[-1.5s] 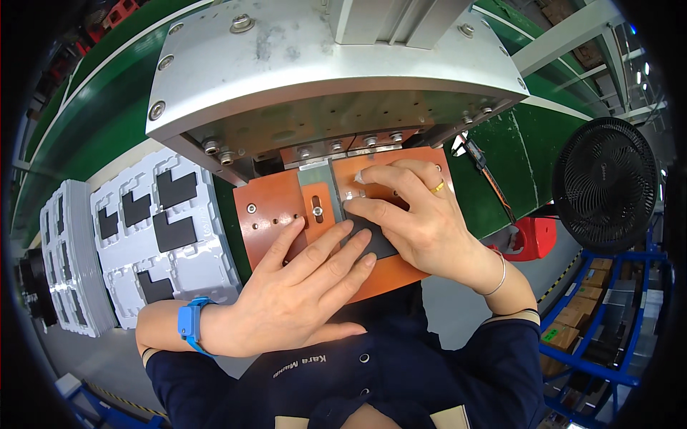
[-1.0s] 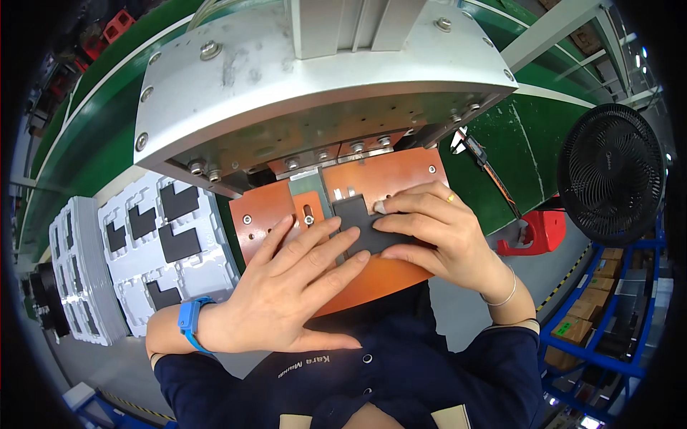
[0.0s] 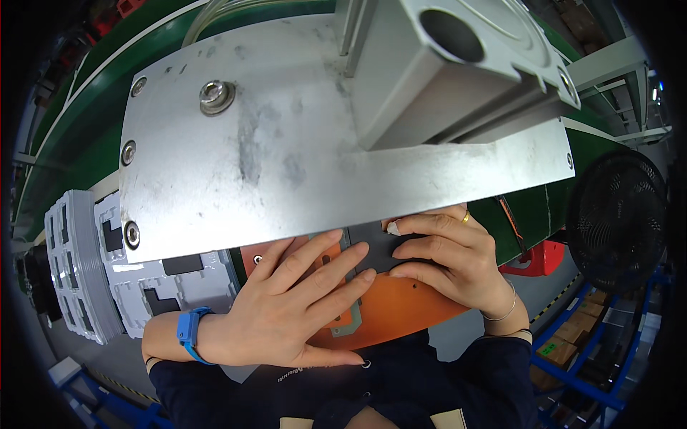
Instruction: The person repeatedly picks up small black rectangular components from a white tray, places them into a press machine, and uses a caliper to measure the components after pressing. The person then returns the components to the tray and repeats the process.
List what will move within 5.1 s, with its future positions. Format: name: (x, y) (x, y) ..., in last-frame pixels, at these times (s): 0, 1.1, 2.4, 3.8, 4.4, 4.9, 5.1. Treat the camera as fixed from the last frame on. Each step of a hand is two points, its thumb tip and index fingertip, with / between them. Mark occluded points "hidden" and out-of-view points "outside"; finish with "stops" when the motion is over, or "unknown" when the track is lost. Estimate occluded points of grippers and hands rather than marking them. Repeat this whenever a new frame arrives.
black L-shaped component: (374, 247) (382, 255) (374, 239) (332, 282) stops
black and orange digital caliper: (507, 212) (507, 212) (507, 212) (524, 201) (453, 298) (450, 298) (457, 296)
left hand: (358, 366)/(362, 280) (360, 362)/(363, 284) (358, 331)/(365, 268) (369, 294)/(365, 275) (360, 301)/(359, 281) stops
right hand: (398, 273)/(402, 250) (398, 275)/(409, 255) (394, 263)/(409, 245) (518, 225)/(536, 195) (447, 293)/(477, 266) (444, 291)/(477, 265) (447, 289)/(482, 261)

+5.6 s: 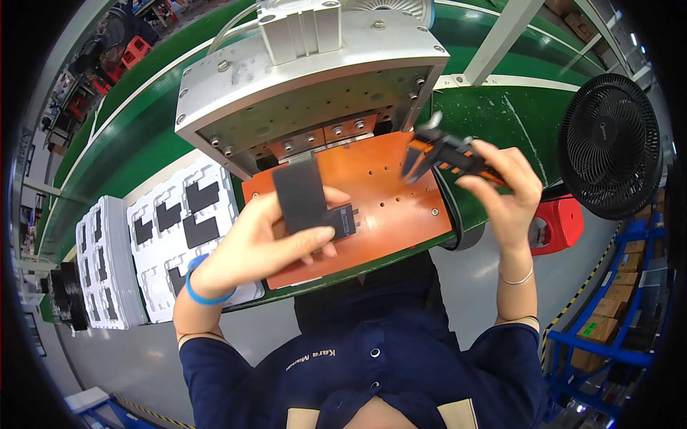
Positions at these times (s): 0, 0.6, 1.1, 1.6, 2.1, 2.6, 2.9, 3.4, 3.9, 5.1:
black L-shaped component: (308, 204) (363, 209) (364, 214) (361, 212) (363, 211) (366, 210) (358, 197) (351, 184) (357, 188) (351, 180)
black and orange digital caliper: (451, 157) (483, 128) (477, 130) stops
left hand: (326, 231)/(335, 209) (347, 237)/(356, 213) (364, 270)/(370, 227) (371, 270)/(372, 227) (372, 273)/(372, 228) (374, 278)/(371, 226) (380, 293)/(365, 213) (380, 289)/(356, 205) (381, 286)/(356, 206) (370, 262)/(353, 199)
right hand: (459, 176)/(474, 138) (479, 137)/(491, 128) (374, 196)/(364, 182) (368, 195)/(349, 178) (368, 203)/(361, 190) (381, 221)/(374, 191) (381, 220)/(376, 192) (374, 202)/(376, 179) (374, 205)/(380, 184) (372, 200)/(379, 177)

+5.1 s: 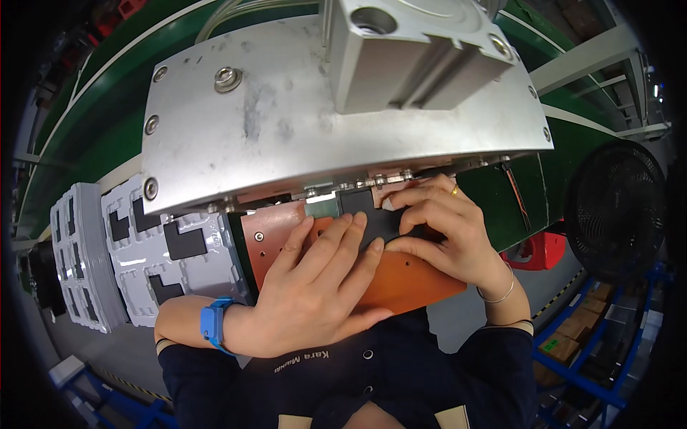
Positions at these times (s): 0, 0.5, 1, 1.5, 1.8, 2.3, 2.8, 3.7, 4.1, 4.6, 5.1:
black L-shaped component: (374, 220) (400, 248) (359, 331) (338, 294) (332, 281) (332, 285) (331, 284) (330, 287) (334, 288) (234, 326) (140, 286)
black and orange digital caliper: (512, 182) (512, 182) (512, 182) (502, 155) (527, 189) (434, 256) (434, 258) (427, 269) (429, 271) (543, 194) (496, 147)
left hand: (381, 310)/(374, 245) (375, 303)/(380, 255) (354, 354)/(363, 337) (357, 267)/(363, 247) (355, 272)/(359, 259) (351, 275)/(354, 259) (349, 276)/(353, 259) (349, 274)/(354, 254) (350, 274)/(356, 257) (270, 306)/(288, 279) (138, 299)/(130, 275)
right hand: (393, 247)/(408, 226) (405, 240)/(419, 222) (424, 294)/(426, 288) (504, 174)/(510, 164) (520, 221)/(540, 185) (445, 268)/(468, 240) (443, 268)/(467, 239) (437, 278)/(461, 252) (439, 280)/(462, 255) (532, 217)/(547, 191) (495, 157)/(504, 145)

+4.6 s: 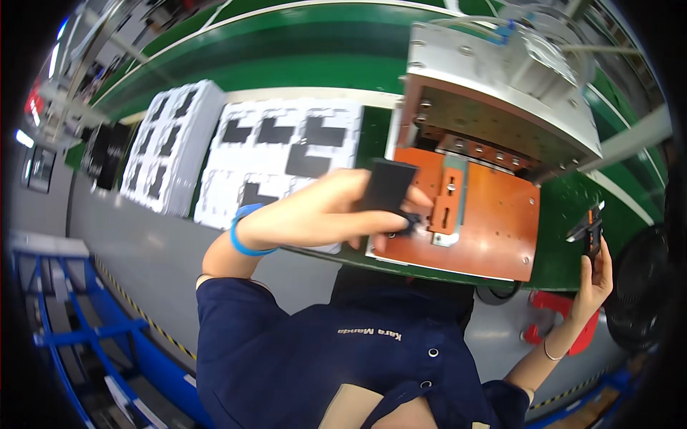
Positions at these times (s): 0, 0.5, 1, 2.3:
black L-shaped component: (389, 195) (218, 197) (217, 191) (228, 255)
black and orange digital caliper: (594, 236) (565, 202) (560, 201) (556, 207)
black L-shaped component: (307, 163) (307, 163) (307, 163) (461, 227)
left hand: (391, 220)/(412, 207) (209, 207)/(216, 181) (227, 203)/(224, 189) (434, 244)/(480, 230)
right hand: (582, 256)/(597, 235) (562, 212)/(571, 203) (558, 210)/(566, 201) (553, 214)/(563, 206)

